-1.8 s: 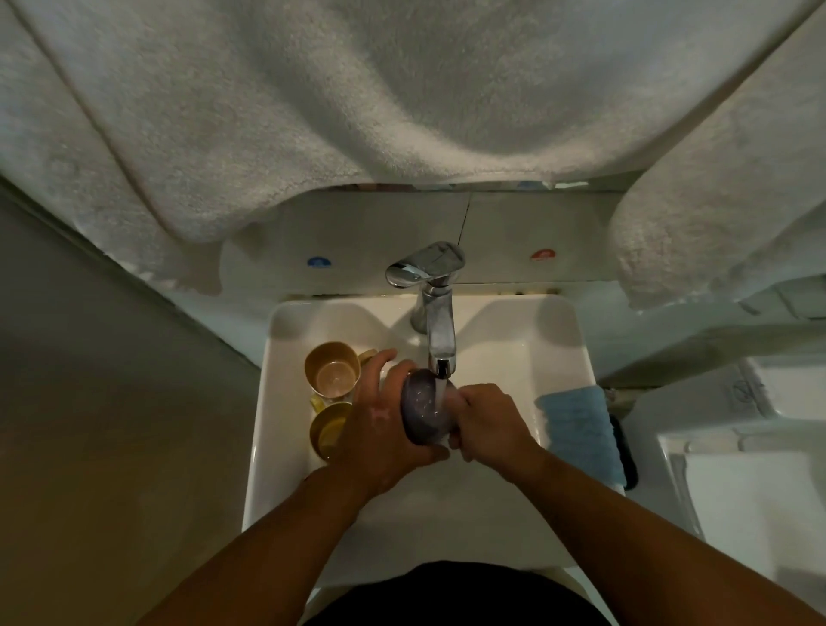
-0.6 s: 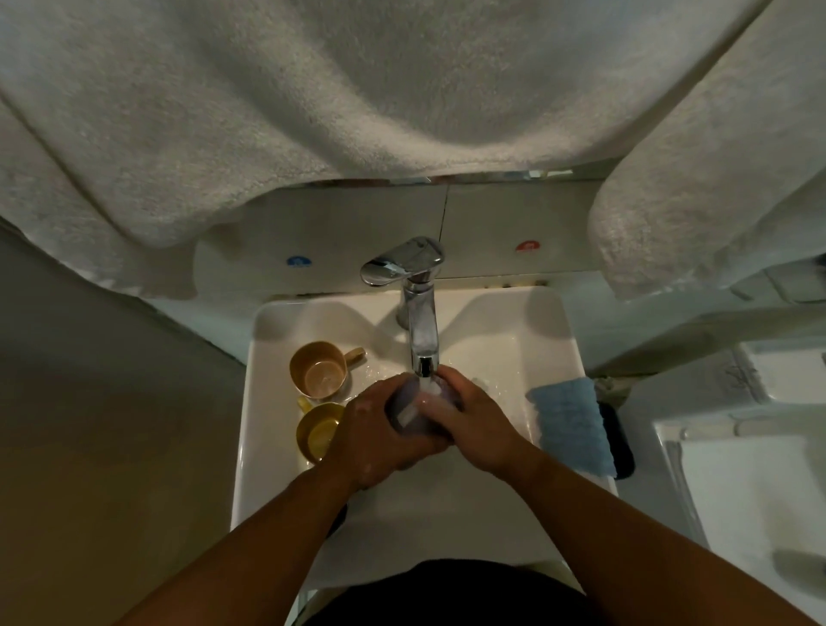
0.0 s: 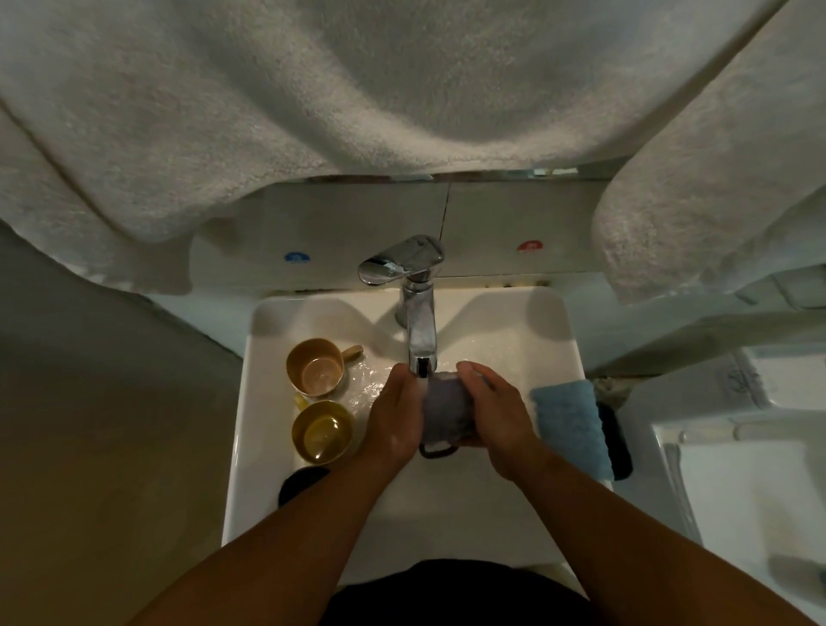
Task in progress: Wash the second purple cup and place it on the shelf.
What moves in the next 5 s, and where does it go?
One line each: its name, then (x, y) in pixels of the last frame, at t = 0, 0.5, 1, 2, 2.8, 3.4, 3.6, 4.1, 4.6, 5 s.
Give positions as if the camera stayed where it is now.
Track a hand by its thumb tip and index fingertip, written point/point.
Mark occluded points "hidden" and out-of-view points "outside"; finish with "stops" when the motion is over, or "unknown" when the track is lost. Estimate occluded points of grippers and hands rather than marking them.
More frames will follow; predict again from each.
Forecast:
purple mug: (445, 409) (443, 407) (419, 411) (423, 414) (386, 411) (388, 428) (407, 432) (480, 452) (506, 447) (533, 447)
blue cloth: (572, 427) (572, 427) (572, 427) (572, 427) (572, 427) (572, 427) (572, 427) (582, 413) (598, 433) (658, 447)
left hand: (414, 365)/(429, 378) (410, 364)/(426, 375) (378, 381)/(398, 386) (402, 395)/(398, 378) (403, 439)/(369, 372) (407, 467)/(384, 379) (425, 471)/(407, 379) (490, 479)/(467, 408) (511, 483)/(471, 429) (540, 494)/(503, 418)
right hand: (461, 363)/(450, 370) (455, 364)/(442, 382) (428, 381)/(420, 382) (438, 373)/(423, 393) (459, 347)/(455, 317) (385, 358)/(370, 284) (451, 371)/(449, 316) (563, 443)/(562, 420) (592, 427)/(596, 422) (602, 426)/(598, 424)

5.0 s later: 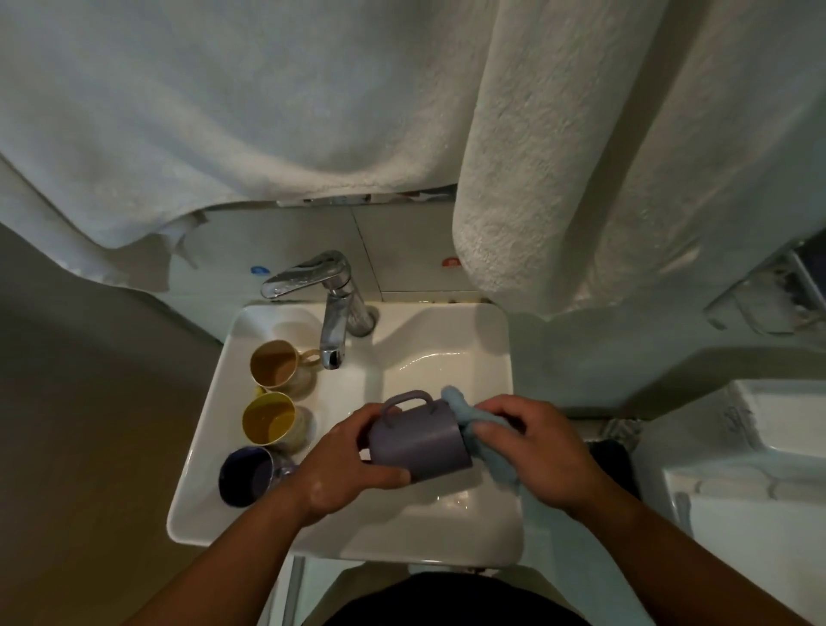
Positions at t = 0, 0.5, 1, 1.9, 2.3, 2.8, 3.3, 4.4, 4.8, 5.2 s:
purple mug: (419, 440) (420, 423) (416, 420) (421, 422) (426, 412) (432, 414) (419, 409) (434, 419) (437, 437) (448, 430)
blue cloth: (480, 432) (476, 442) (467, 410) (480, 423) (477, 461) (478, 472) (487, 425) hidden hidden hidden
left hand: (411, 481)/(401, 412) (409, 461)/(405, 389) (399, 399)/(415, 395) (405, 410)/(411, 389) (423, 444)/(405, 365) (426, 447)/(411, 377) (402, 415)/(403, 389) (425, 453)/(412, 377) (412, 430)/(422, 391) (439, 470)/(421, 381)
right hand: (474, 422)/(467, 420) (444, 471)/(423, 428) (443, 459)/(426, 440) (460, 472)/(427, 427) (450, 453)/(431, 408) (454, 469)/(429, 412) (468, 450)/(454, 403) (442, 492)/(415, 422) (456, 473)/(431, 431) (455, 463)/(437, 421)

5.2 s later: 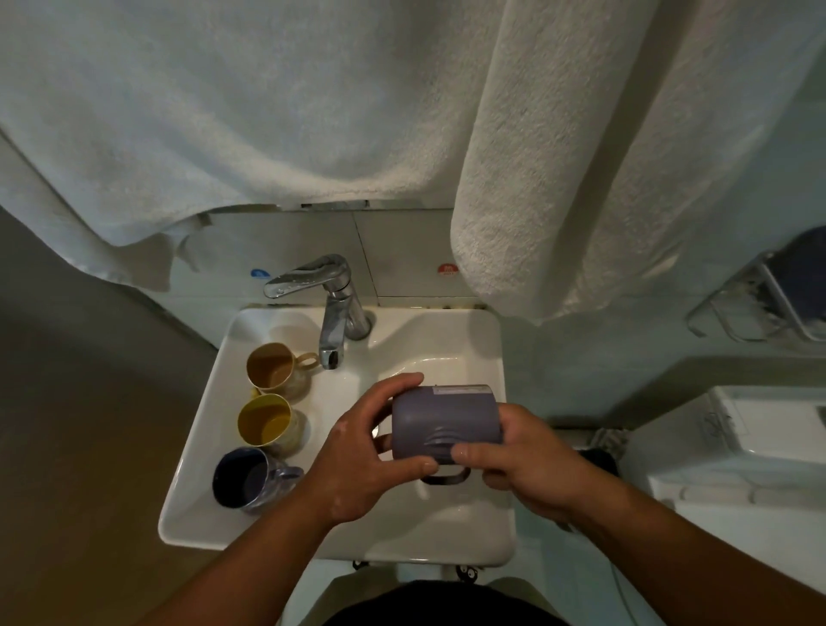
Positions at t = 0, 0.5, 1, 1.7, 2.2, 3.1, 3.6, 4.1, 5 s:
purple mug: (445, 425) (435, 429) (438, 425) (431, 412) (388, 412) (394, 430) (404, 420) (412, 405) (416, 412)
blue cloth: hidden hidden hidden hidden (466, 388) (397, 423) (424, 390) (444, 370) (454, 407)
left hand: (437, 464)/(420, 378) (422, 434)/(408, 392) (425, 411)/(419, 398) (412, 410)/(408, 371) (387, 443)/(359, 388) (420, 457)/(397, 393) (428, 465)/(396, 379) (422, 453)/(404, 361) (432, 468)/(407, 384)
right hand: (452, 456)/(435, 416) (445, 482)/(424, 429) (447, 471)/(431, 426) (444, 465)/(416, 413) (477, 388)/(474, 368) (402, 423)/(388, 390) (443, 373)/(425, 359) (451, 358)/(446, 332) (461, 362)/(443, 351)

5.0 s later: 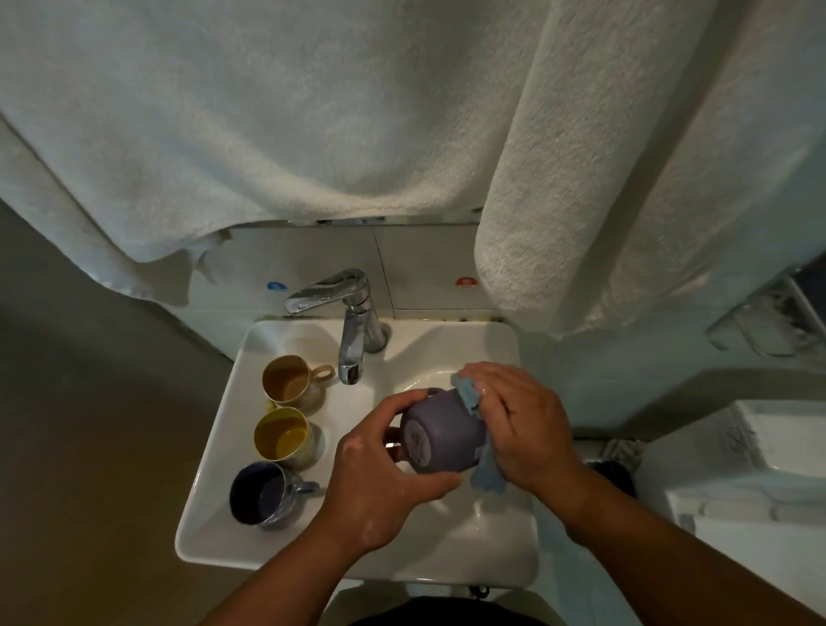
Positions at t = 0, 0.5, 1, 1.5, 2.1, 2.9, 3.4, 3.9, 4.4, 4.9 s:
purple mug: (441, 431) (441, 437) (443, 427) (421, 429) (417, 428) (434, 433) (429, 410) (425, 413) (421, 423) (437, 413)
blue cloth: (479, 426) (460, 405) (478, 392) (459, 404) (450, 410) (460, 388) (467, 401) (458, 392) (439, 417) (502, 399)
left hand: (458, 490)/(432, 402) (467, 493)/(438, 401) (450, 487)/(423, 387) (461, 464)/(417, 409) (459, 476)/(422, 398) (439, 476)/(430, 383) (442, 466)/(413, 367) (440, 466)/(412, 375) (450, 475)/(418, 384) (441, 468)/(419, 375)
right hand: (486, 381)/(465, 367) (473, 392)/(457, 374) (483, 382)/(478, 359) (451, 398)/(438, 383) (443, 435)/(431, 402) (452, 380)/(462, 380) (484, 376)/(482, 393) (455, 389)/(452, 385) (434, 423)/(435, 418) (485, 386)/(489, 376)

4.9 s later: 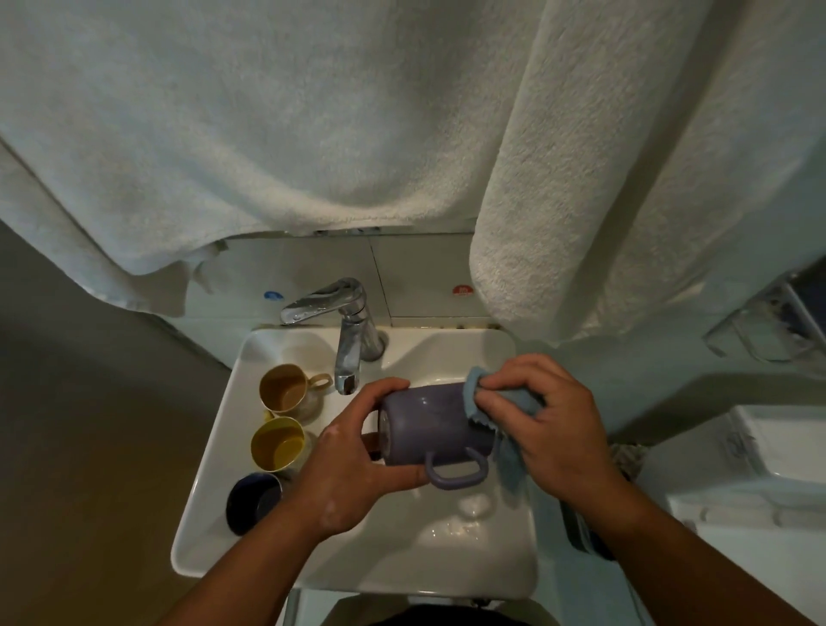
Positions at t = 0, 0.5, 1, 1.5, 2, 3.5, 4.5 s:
purple mug: (432, 425) (429, 423) (432, 425) (440, 422) (418, 434) (416, 434) (435, 425)
blue cloth: (497, 410) (460, 406) (463, 419) (516, 449) (438, 418) (422, 434) (489, 389)
left hand: (437, 480)/(414, 386) (444, 467)/(418, 391) (445, 473)/(415, 396) (438, 470)/(408, 391) (448, 481)/(418, 402) (460, 489)/(431, 401) (454, 474)/(423, 379)
right hand: (480, 397)/(484, 387) (468, 411)/(464, 397) (478, 421)/(473, 408) (504, 393)/(500, 387) (440, 417)/(432, 394) (434, 435)/(420, 400) (473, 384)/(471, 372)

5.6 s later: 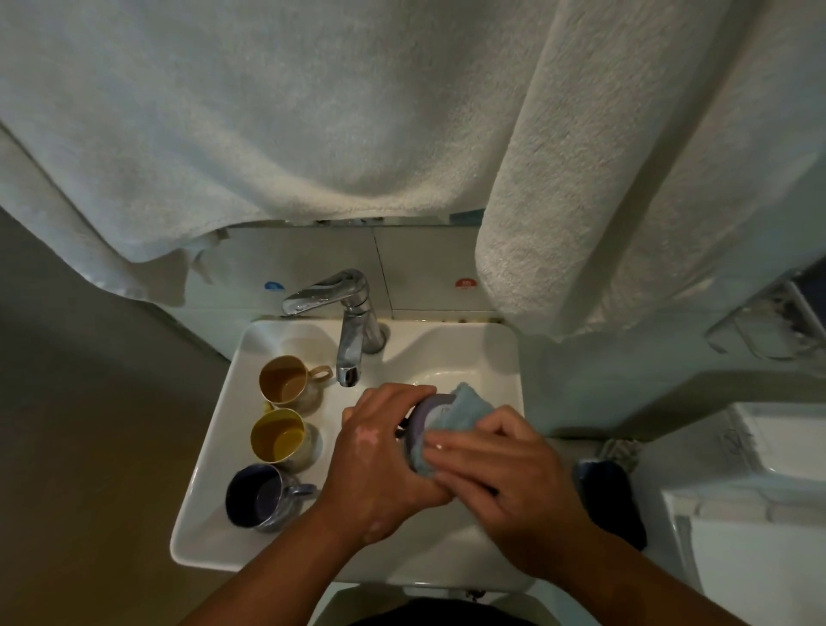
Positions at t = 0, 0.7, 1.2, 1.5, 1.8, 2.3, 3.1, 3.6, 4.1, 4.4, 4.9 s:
purple mug: (429, 427) (439, 447) (485, 446) (497, 442) (502, 444) (583, 438) outside outside outside outside outside
blue cloth: (454, 417) (509, 479) (532, 435) (533, 439) (504, 436) stops
left hand: (467, 481)/(442, 394) (466, 492)/(427, 408) (510, 490)/(476, 410) (524, 484)/(488, 402) (527, 493)/(501, 403) (546, 459)/(516, 353) outside outside outside outside outside
right hand: (439, 467)/(423, 442) (491, 433)/(501, 414) (557, 425)/(554, 415) (554, 427)/(556, 426) (534, 454)/(538, 405) (615, 486)/(652, 410) outside outside outside outside outside

